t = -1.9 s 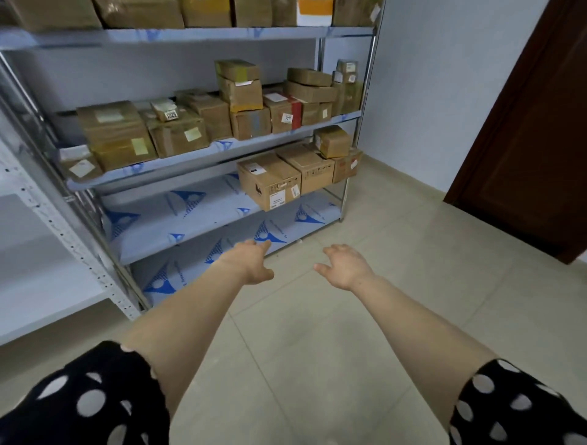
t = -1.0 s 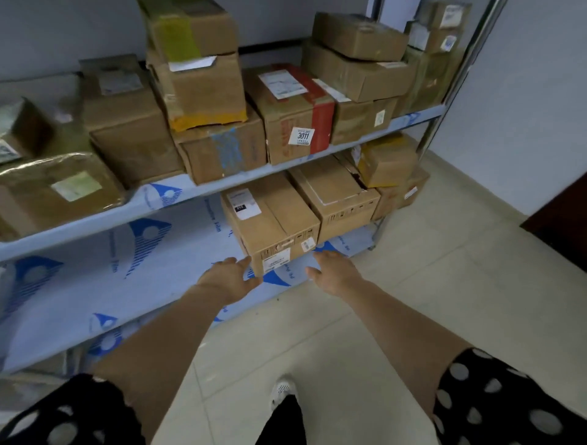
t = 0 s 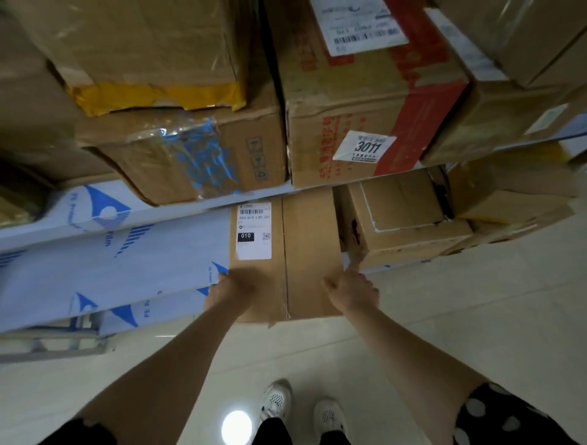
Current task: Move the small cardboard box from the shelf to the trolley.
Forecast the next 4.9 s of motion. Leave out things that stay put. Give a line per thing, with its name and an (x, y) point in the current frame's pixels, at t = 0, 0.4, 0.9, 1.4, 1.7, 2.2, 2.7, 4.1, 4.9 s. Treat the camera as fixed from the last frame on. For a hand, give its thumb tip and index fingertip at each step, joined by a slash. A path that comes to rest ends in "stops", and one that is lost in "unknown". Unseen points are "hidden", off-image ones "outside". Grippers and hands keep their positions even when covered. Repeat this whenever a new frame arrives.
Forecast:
cardboard box with white 010 label: (284, 254) (288, 257) (274, 296) outside outside outside outside outside outside
left hand: (240, 283)/(222, 277) (245, 241)/(233, 248) (226, 290)/(206, 300) outside outside unknown
right hand: (326, 275)/(357, 260) (323, 233)/(330, 239) (308, 273)/(319, 281) (108, 423)/(136, 394) outside outside outside outside outside

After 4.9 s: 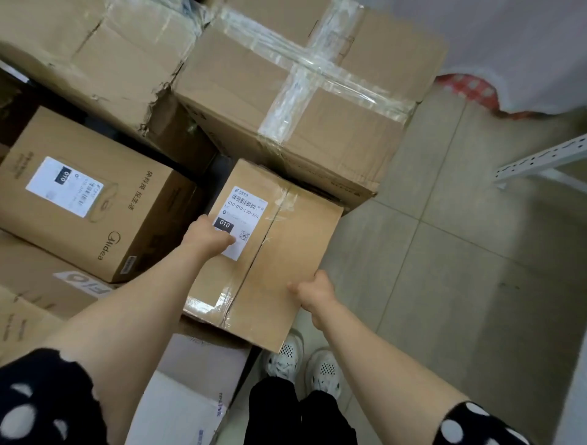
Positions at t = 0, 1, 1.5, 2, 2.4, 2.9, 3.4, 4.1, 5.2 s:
left hand: (232, 238)/(217, 227) (245, 264)/(227, 222) outside/(284, 314) unknown
right hand: (288, 284)/(304, 276) (287, 296)/(300, 275) outside/(439, 343) unknown

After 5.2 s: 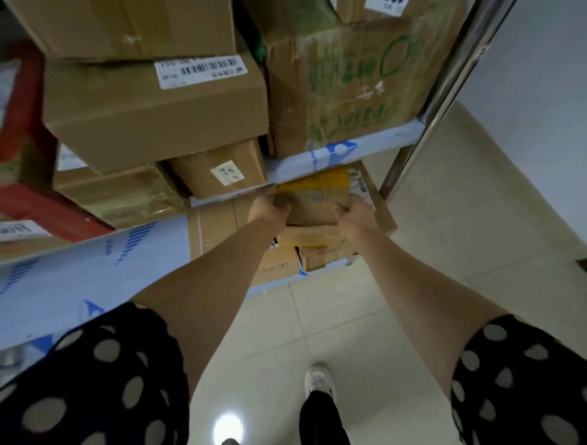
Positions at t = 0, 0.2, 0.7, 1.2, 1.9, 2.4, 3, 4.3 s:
small cardboard box with yellow tape: (312, 204) (294, 228) outside hidden hidden hidden hidden hidden
left hand: (286, 204)/(280, 199) (266, 229)/(265, 230) (27, 438)/outside outside unknown
right hand: (337, 202)/(341, 204) (321, 224)/(326, 222) (117, 390)/(127, 375) outside outside unknown

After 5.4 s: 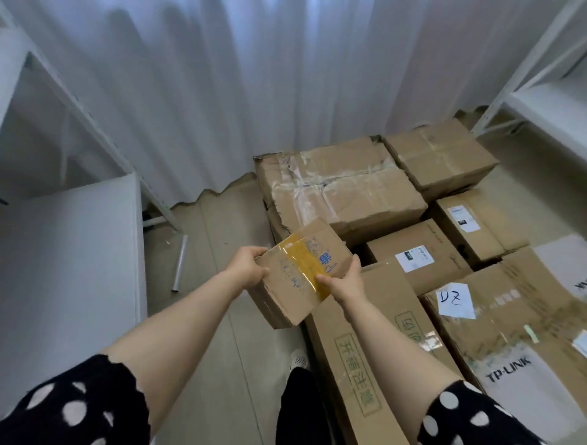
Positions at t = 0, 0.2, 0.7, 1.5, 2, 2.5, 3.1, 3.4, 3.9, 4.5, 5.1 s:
small cardboard box with yellow tape: (301, 272) (319, 249) (338, 235) (335, 242) (329, 248) (330, 244) (339, 239) (329, 247) (365, 200) (329, 178) (338, 230)
left hand: (267, 270)/(269, 250) (289, 241)/(292, 227) (315, 221)/(319, 214) (310, 234)/(316, 228) (308, 242)/(307, 228) (309, 239)/(309, 223) (326, 237)/(315, 226) (312, 251)/(294, 251) (345, 196)/(335, 192) (311, 168)/(300, 180) (324, 222)/(309, 229)
right hand: (316, 276)/(348, 252) (335, 251)/(372, 232) (347, 235)/(372, 224) (349, 242)/(370, 232) (341, 258)/(365, 239) (346, 259)/(371, 240) (375, 258)/(383, 254) (355, 257)/(370, 249) (399, 201)/(408, 213) (356, 174)/(360, 198) (363, 230)/(378, 234)

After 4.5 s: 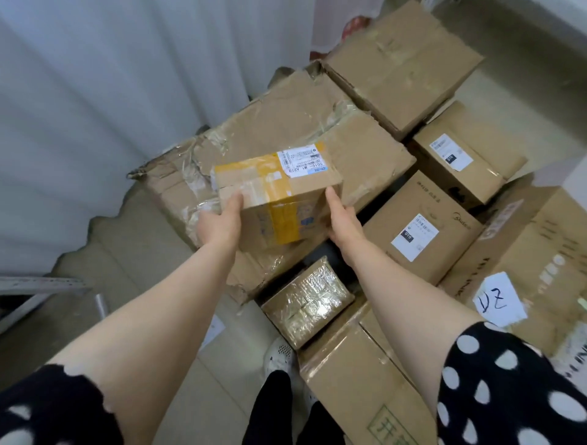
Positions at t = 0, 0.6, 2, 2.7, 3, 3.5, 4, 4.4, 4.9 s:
small cardboard box with yellow tape: (277, 195) (327, 284) outside hidden hidden hidden hidden hidden hidden
left hand: (237, 191)/(227, 211) (299, 285)/(276, 298) (395, 395)/(371, 311) unknown
right hand: (326, 182)/(335, 202) (364, 270)/(383, 260) (458, 422)/(481, 366) unknown

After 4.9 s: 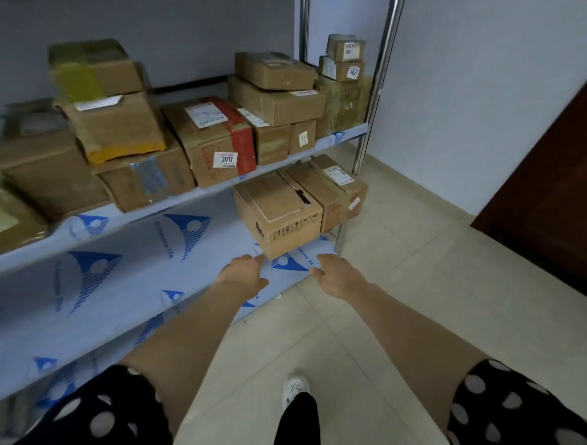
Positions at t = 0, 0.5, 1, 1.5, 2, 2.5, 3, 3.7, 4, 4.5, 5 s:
cardboard box with white rectangular outline: (278, 213) (278, 213) (270, 220) (270, 233) (269, 242) (246, 280) outside hidden hidden hidden hidden
left hand: (265, 278)/(260, 255) (280, 229)/(280, 210) (252, 234)/(260, 215) (252, 228)/(236, 239) (246, 237)/(238, 243) (216, 288)/(207, 297) outside unknown
right hand: (313, 267)/(321, 263) (305, 217)/(309, 219) (299, 213)/(303, 208) (285, 223)/(300, 223) (287, 216)/(295, 221) (262, 245)/(268, 243) (43, 427)/(58, 405) unknown

